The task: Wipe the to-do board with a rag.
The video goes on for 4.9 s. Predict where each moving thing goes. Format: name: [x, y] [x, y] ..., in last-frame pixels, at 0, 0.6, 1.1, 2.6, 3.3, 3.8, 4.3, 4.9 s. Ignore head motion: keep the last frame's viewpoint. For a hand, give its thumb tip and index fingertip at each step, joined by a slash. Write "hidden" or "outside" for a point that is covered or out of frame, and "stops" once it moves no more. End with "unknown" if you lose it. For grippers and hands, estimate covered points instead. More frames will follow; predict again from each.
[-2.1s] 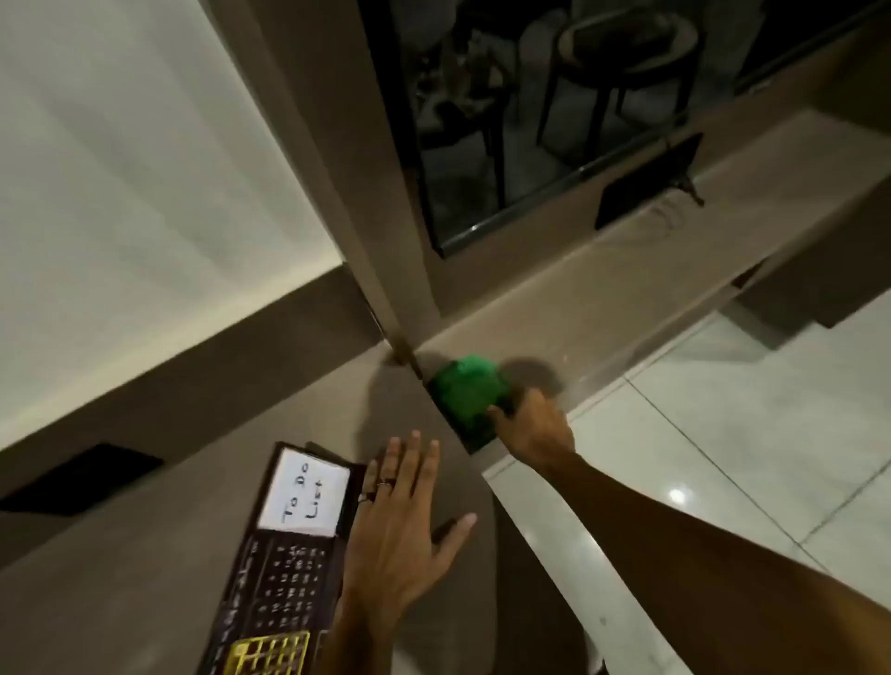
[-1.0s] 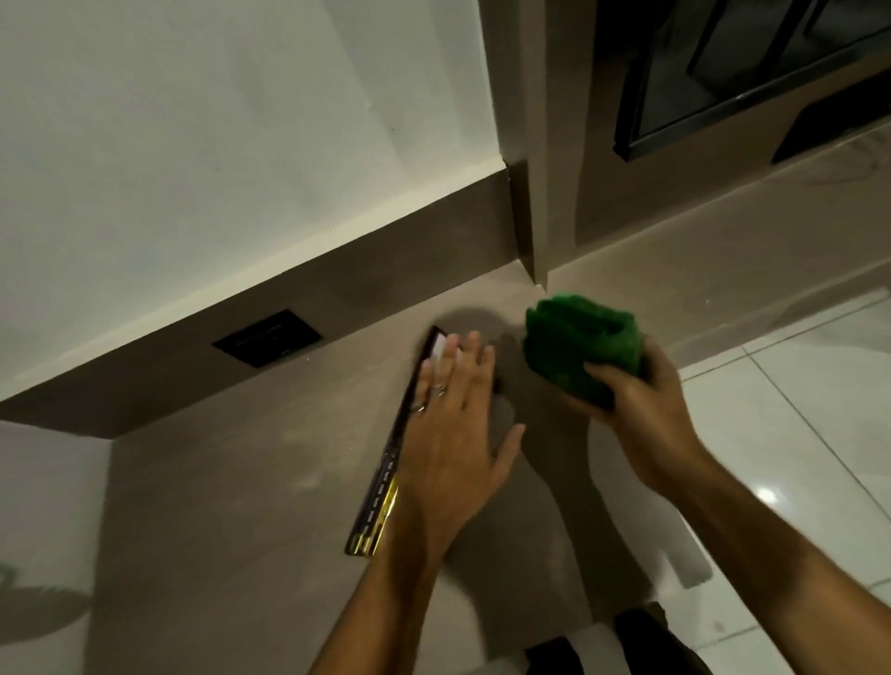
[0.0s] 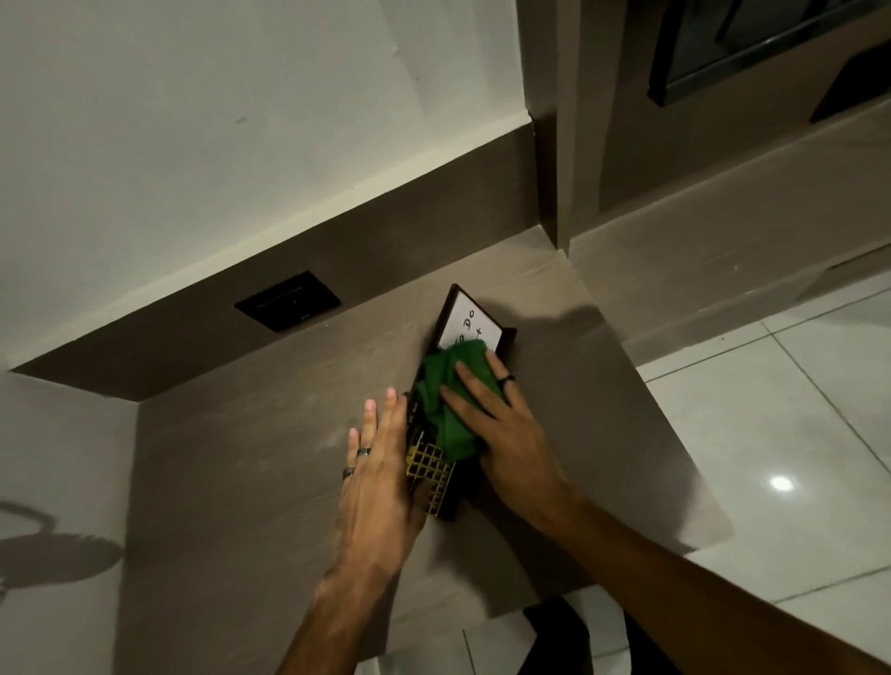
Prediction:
green rag: [455, 397] [456, 414] [484, 411] [506, 359] [493, 408] [413, 484] [430, 381] [470, 456]
left hand: [421, 477]/[398, 386] [421, 477]/[394, 387] [425, 474]/[390, 385] [425, 479]/[394, 386] [424, 475]/[393, 387] [425, 473]/[389, 412] [427, 480]/[390, 405] [423, 482]/[381, 407]
right hand: [485, 434]/[446, 382] [489, 458]/[445, 405] [509, 446]/[470, 390] [521, 396]/[504, 358] [521, 432]/[485, 387] [452, 532]/[395, 492] [471, 421]/[425, 390] [493, 517]/[460, 473]

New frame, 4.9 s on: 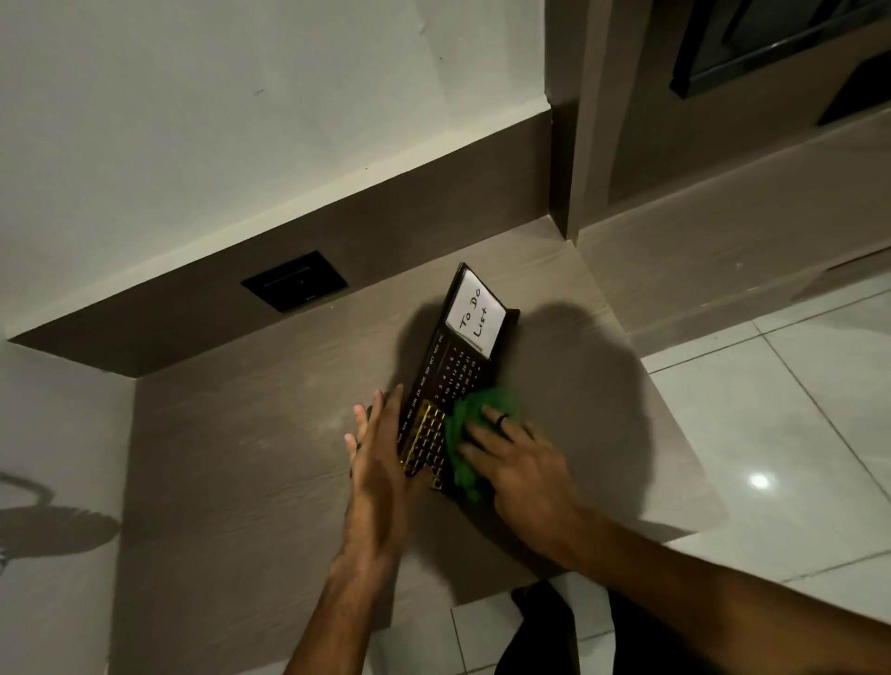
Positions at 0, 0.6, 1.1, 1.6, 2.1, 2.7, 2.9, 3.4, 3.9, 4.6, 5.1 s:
green rag: [476, 438] [491, 413] [507, 324] [495, 333] [465, 485] [460, 405] [475, 369] [472, 371] [476, 382] [429, 471] [503, 286]
left hand: [430, 462]/[391, 387] [428, 466]/[394, 384] [430, 465]/[390, 387] [434, 458]/[400, 377] [437, 456]/[392, 377] [435, 461]/[394, 380] [434, 462]/[396, 378] [435, 459]/[395, 377] [416, 460]/[389, 366] [408, 472]/[390, 364] [413, 470]/[394, 364]
right hand: [497, 498]/[466, 455] [485, 459]/[477, 435] [507, 350]/[504, 332] [493, 357]/[491, 338] [473, 510]/[453, 489] [488, 447]/[457, 397] [499, 414]/[475, 356] [502, 414]/[470, 363] [504, 419]/[470, 372] [451, 531]/[414, 485] [539, 328]/[502, 278]

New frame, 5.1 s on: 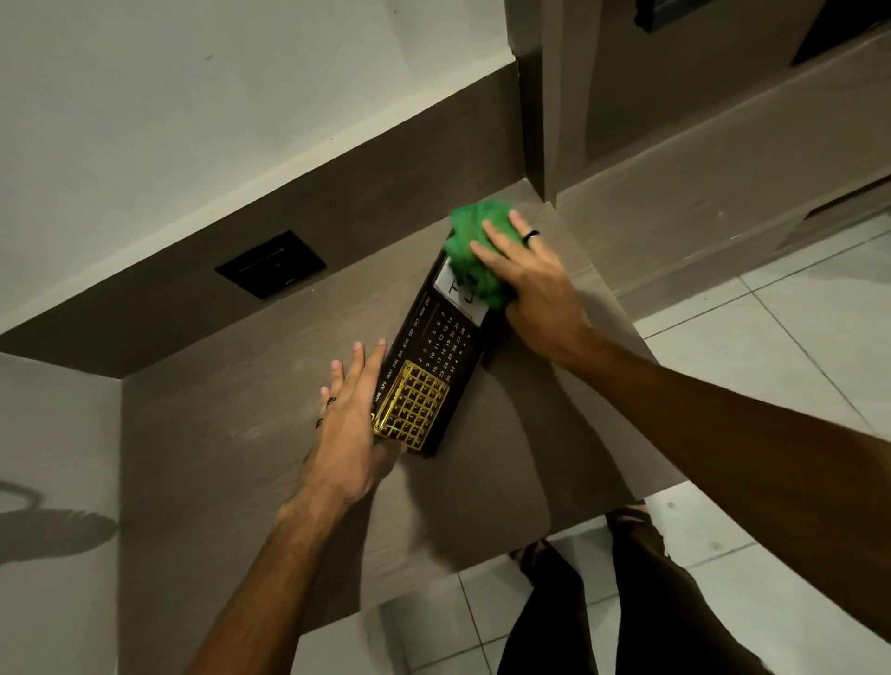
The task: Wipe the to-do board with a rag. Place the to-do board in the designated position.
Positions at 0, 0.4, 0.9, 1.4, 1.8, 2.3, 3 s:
green rag: [480, 248] [454, 404] [469, 423] [618, 229] [608, 244] [609, 237] [609, 237]
dark to-do list board with calendar grid: [436, 341] [436, 341] [436, 341] [436, 341] [436, 341] [438, 332] [357, 338]
left hand: [404, 442]/[374, 334] [413, 441]/[367, 336] [412, 438]/[349, 329] [615, 369]/[565, 307] [620, 385]/[571, 328] [487, 385]/[448, 317] [350, 403]/[313, 326]
right hand: [521, 289]/[479, 239] [466, 467]/[443, 419] [500, 432]/[460, 390] [640, 253]/[627, 207] [628, 286]/[608, 232] [512, 314]/[495, 245] [450, 340]/[450, 310]

